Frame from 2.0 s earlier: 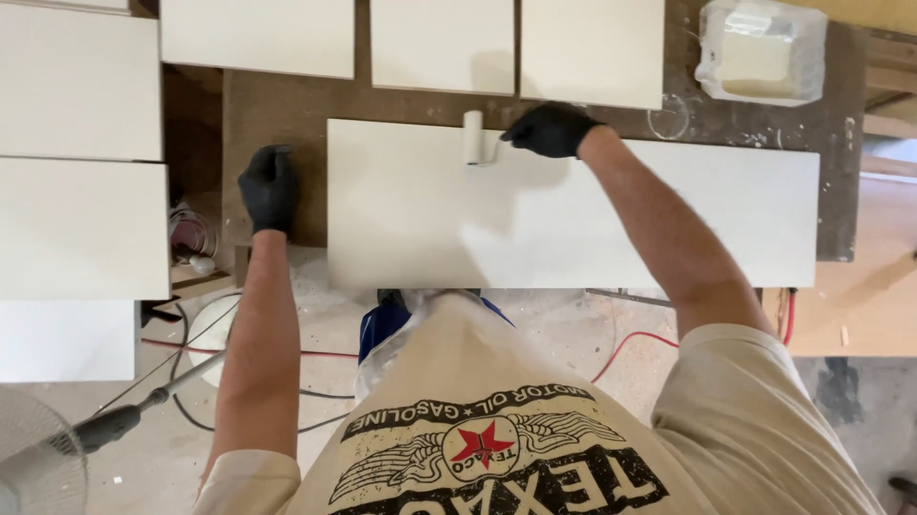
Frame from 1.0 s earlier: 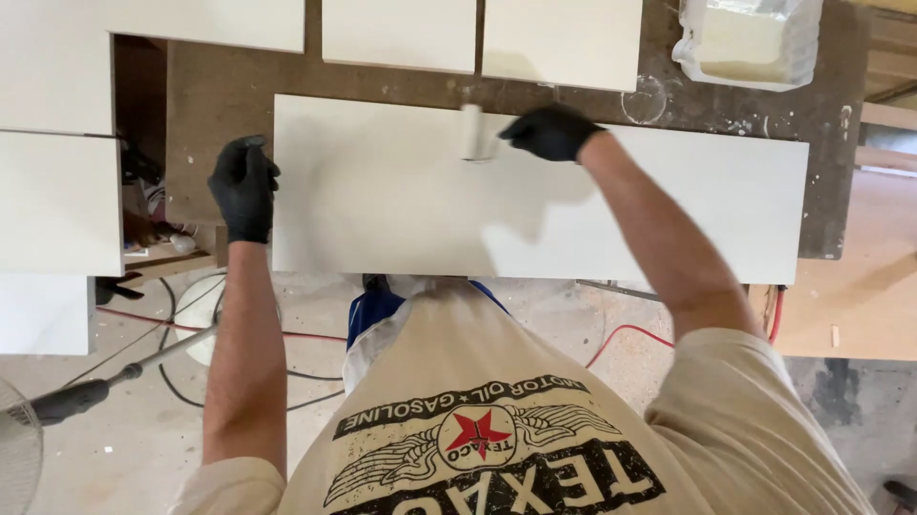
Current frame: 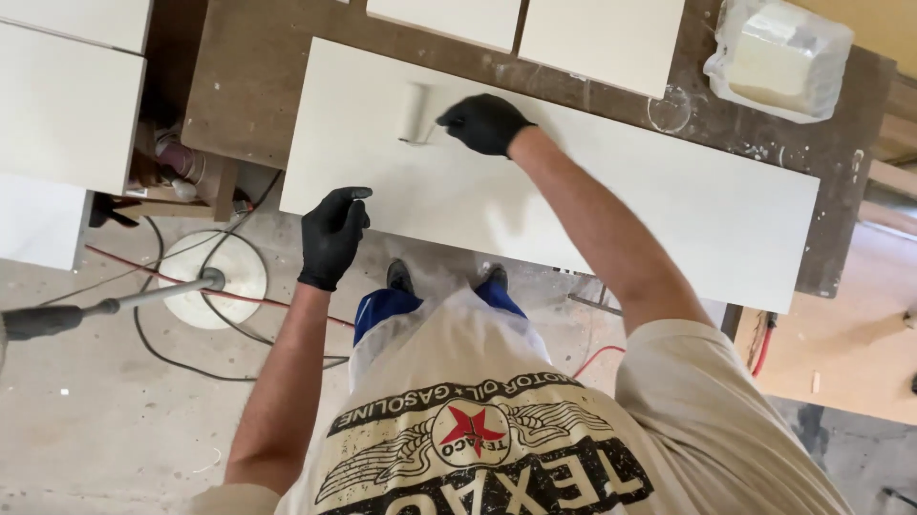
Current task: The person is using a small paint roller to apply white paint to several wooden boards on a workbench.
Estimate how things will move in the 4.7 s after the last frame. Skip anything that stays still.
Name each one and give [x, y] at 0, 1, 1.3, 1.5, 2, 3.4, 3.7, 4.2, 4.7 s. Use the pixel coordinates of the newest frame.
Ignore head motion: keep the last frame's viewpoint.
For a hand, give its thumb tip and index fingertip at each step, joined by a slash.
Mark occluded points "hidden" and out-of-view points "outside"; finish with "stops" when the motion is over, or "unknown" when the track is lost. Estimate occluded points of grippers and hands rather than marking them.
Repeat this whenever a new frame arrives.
small white paint roller: [413, 113] [561, 188] [434, 163] [424, 168] [454, 185] [491, 225] [612, 249] [559, 222] [793, 44]
left hand: [360, 202]/[370, 195] [447, 272]/[448, 263] [445, 271]/[448, 263] [452, 271]/[454, 264] [469, 276]/[470, 269] [495, 295]/[495, 287] [495, 291]/[497, 283] [559, 269]/[566, 263] [675, 89]/[669, 91]
right hand: [450, 128]/[443, 124] [588, 200]/[581, 192] [470, 179]/[464, 167] [461, 184]/[456, 173] [487, 201]/[481, 191] [533, 242]/[526, 234] [643, 266]/[635, 258] [597, 240]/[589, 229] [789, 82]/[783, 72]

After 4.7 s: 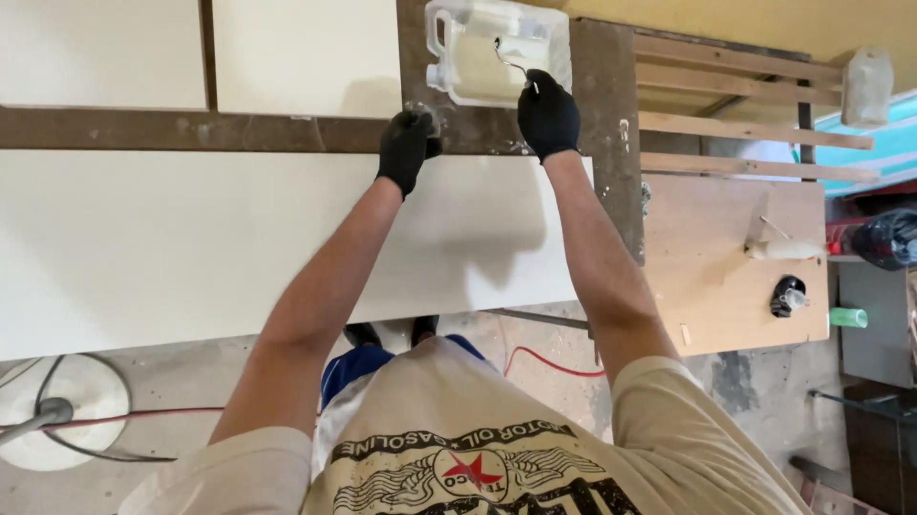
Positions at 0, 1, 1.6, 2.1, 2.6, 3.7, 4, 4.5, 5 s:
small white paint roller: [521, 50] [499, 38] [501, 27] [497, 39] [500, 25] [436, 188] [334, 181] [436, 193] [437, 184]
left hand: [427, 117]/[426, 118] [437, 78]/[440, 95] [437, 79]/[439, 93] [438, 80]/[440, 95] [437, 81]/[440, 95] [391, 292]/[395, 296] [363, 308]/[372, 309] [352, 320]/[355, 318] [342, 298]/[350, 304]
right hand: [531, 87]/[526, 78] [503, 68]/[499, 56] [507, 63]/[502, 51] [504, 70]/[499, 56] [504, 62]/[501, 50] [481, 192]/[477, 186] [383, 193]/[381, 189] [471, 206]/[476, 197] [474, 192]/[470, 187]

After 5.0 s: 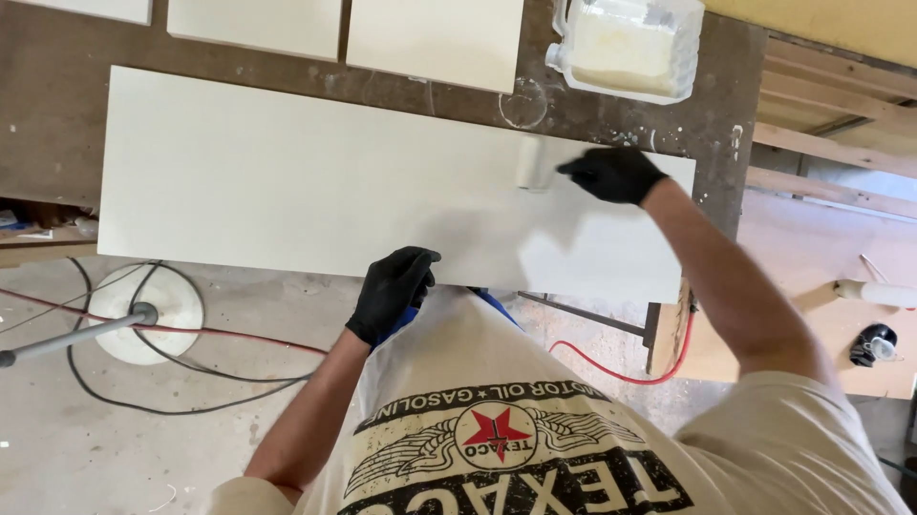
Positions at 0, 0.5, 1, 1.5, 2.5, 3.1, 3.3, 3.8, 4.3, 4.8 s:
small white paint roller: [530, 162] [370, 133] [649, 180] [643, 165] [651, 259] [655, 248] [667, 174] [654, 287] [669, 215] [671, 239]
left hand: [433, 255]/[437, 262] [458, 257]/[460, 271] [533, 268]/[532, 275] [615, 263]/[605, 285] [611, 275]/[607, 283] [604, 276]/[598, 280] [602, 283]/[598, 291] [592, 287]/[587, 295] [601, 294]/[592, 306] [597, 302]/[582, 317]
right hand: [566, 176]/[562, 170] [419, 146]/[411, 142] [683, 192]/[668, 177] [672, 176]/[660, 171] [640, 297]/[650, 274] [643, 285]/[647, 272] [653, 210]/[657, 200] [641, 319]/[646, 305] [661, 244]/[664, 233] [660, 274]/[663, 265]

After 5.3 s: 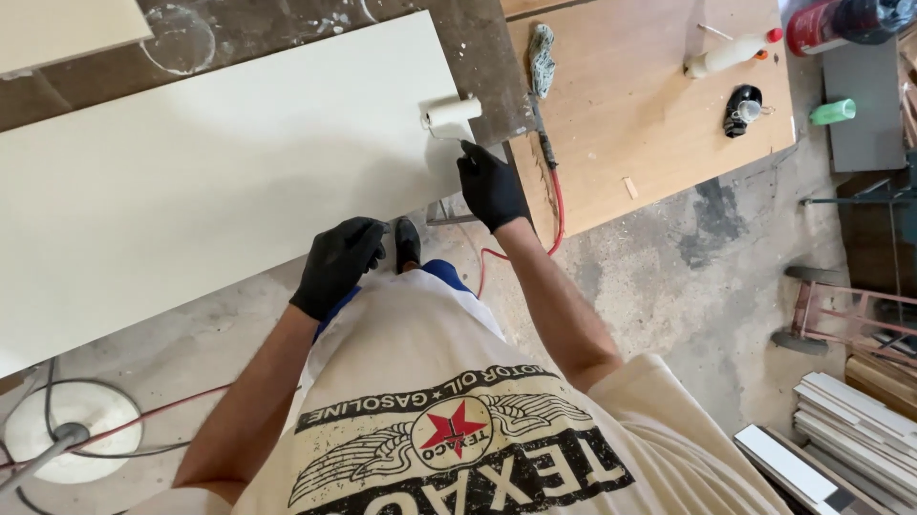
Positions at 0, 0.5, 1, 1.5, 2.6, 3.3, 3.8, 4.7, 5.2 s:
small white paint roller: [453, 113] [477, 160] [464, 162] [454, 178] [194, 274] [183, 225] [340, 160] [207, 156] [354, 104]
left hand: [382, 228]/[382, 247] [376, 252]/[379, 267] [324, 268]/[329, 266] [253, 294]/[267, 296] [243, 362]/[249, 359] [272, 328]/[285, 330] [283, 317]/[292, 323] [285, 303]/[300, 299] [302, 280]/[318, 284]
right hand: [461, 169]/[462, 154] [515, 164]/[510, 159] [502, 165]/[495, 156] [493, 182]/[485, 172] [238, 266]/[242, 256] [239, 219]/[241, 212] [372, 162]/[378, 154] [261, 144]/[257, 143] [388, 102]/[392, 97]

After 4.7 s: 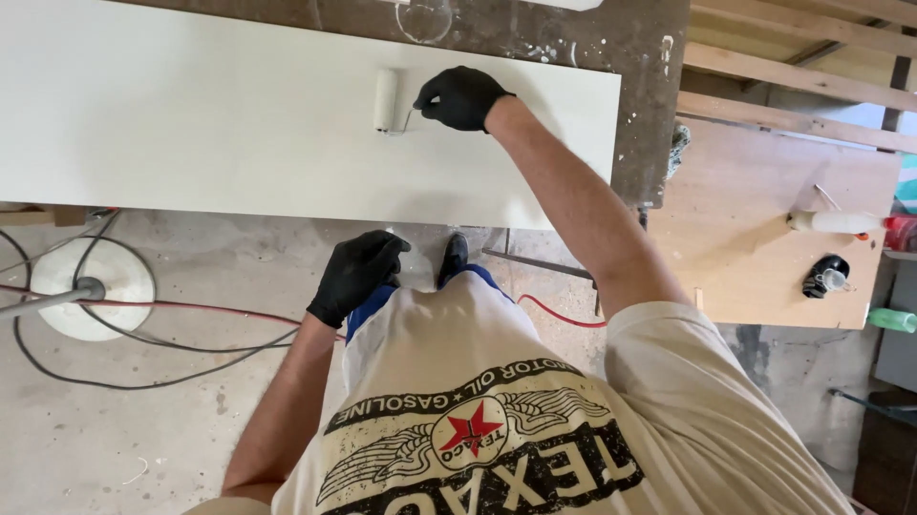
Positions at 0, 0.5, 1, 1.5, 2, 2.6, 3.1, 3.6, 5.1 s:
small white paint roller: [387, 100] [524, 115] [604, 144] [569, 154] [546, 158] [289, 118] [380, 125] [436, 116] [379, 172]
left hand: [398, 248]/[408, 251] [421, 235]/[427, 246] [439, 228]/[441, 232] [457, 216]/[462, 226] [455, 231]/[456, 229] [371, 230]/[377, 248] [339, 230]/[346, 257] [321, 242]/[333, 258] [325, 248]/[334, 258]
right hand: [435, 110]/[429, 109] [556, 126]/[556, 123] [631, 154]/[633, 148] [600, 165]/[596, 162] [582, 167]/[576, 162] [332, 133]/[333, 131] [406, 139]/[411, 135] [461, 130]/[468, 127] [407, 185]/[409, 175]

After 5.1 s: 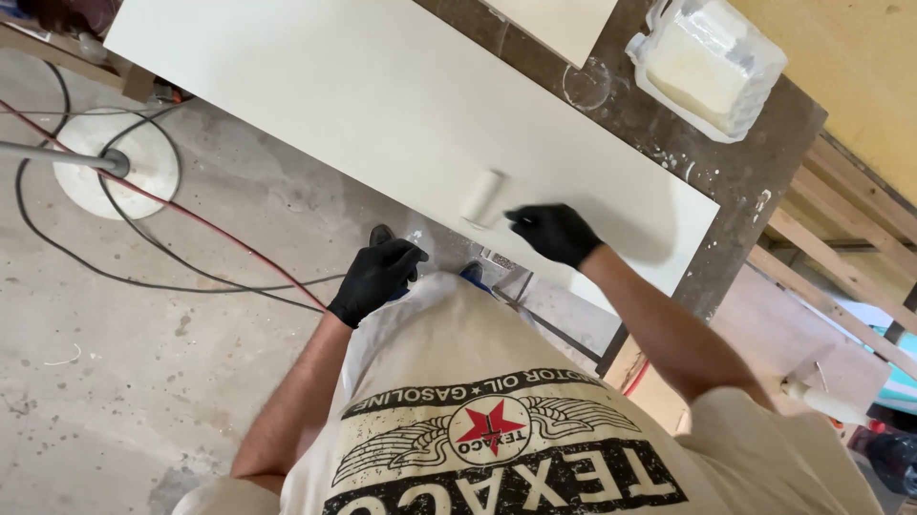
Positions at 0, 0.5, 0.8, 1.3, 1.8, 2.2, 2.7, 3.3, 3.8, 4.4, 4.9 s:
small white paint roller: [483, 197] [494, 211] [677, 220] [672, 184] [507, 79] outside outside [380, 12] [625, 188] [683, 232] [580, 158]
left hand: [420, 249]/[422, 261] [457, 240]/[455, 250] [502, 251]/[498, 256] [489, 270]/[501, 268] [410, 253]/[420, 244] [313, 237]/[324, 245] [286, 230]/[301, 239] [350, 221]/[354, 233] [508, 255]/[506, 264] [580, 294]/[572, 298] [532, 264]/[524, 280]
right hand: [505, 220]/[506, 211] [517, 235]/[518, 230] [705, 255]/[708, 248] [707, 201]/[697, 198] [542, 96]/[534, 97] outside outside [412, 31]/[411, 33] [654, 213]/[653, 204] [711, 254]/[710, 244] [606, 178]/[605, 173]

